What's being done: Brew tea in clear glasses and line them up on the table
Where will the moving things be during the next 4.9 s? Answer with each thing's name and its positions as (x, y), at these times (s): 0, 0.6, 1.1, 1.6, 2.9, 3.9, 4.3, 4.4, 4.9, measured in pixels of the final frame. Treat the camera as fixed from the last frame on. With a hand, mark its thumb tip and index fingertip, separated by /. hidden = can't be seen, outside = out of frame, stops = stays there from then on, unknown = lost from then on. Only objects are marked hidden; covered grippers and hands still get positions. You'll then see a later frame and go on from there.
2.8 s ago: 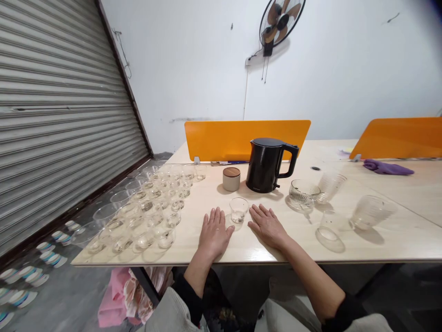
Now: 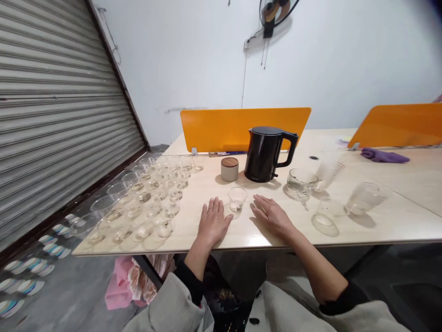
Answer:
small gold long-handled spoon: (307, 184) (308, 184) (320, 174) (263, 183) (241, 193) (240, 198) (245, 193) (243, 198) (244, 200)
left hand: (230, 214)/(221, 201) (230, 215)/(221, 202) (230, 215)/(220, 200) (247, 208)/(227, 185) (247, 209)/(235, 192) (247, 208)/(234, 192) (242, 208)/(230, 192) stops
right hand: (255, 208)/(253, 197) (312, 181)/(318, 180) (334, 174)/(328, 174) (283, 180)/(278, 180) (251, 188)/(245, 191) (245, 201)/(240, 204) (253, 198)/(247, 199) (251, 201)/(247, 203) (254, 201)/(246, 202)

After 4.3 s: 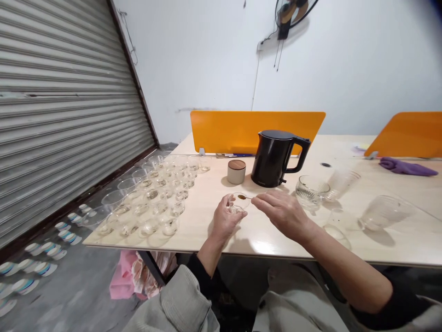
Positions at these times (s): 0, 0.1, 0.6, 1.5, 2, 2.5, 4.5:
small gold long-handled spoon: (251, 198) (249, 203) (249, 205) (250, 203) (249, 204) (256, 192) (319, 192)
right hand: (259, 204)/(253, 205) (257, 207)/(252, 209) (259, 208)/(251, 208) (261, 213)/(252, 211) (260, 208)/(251, 208) (280, 196)/(273, 193) (264, 202)/(262, 196)

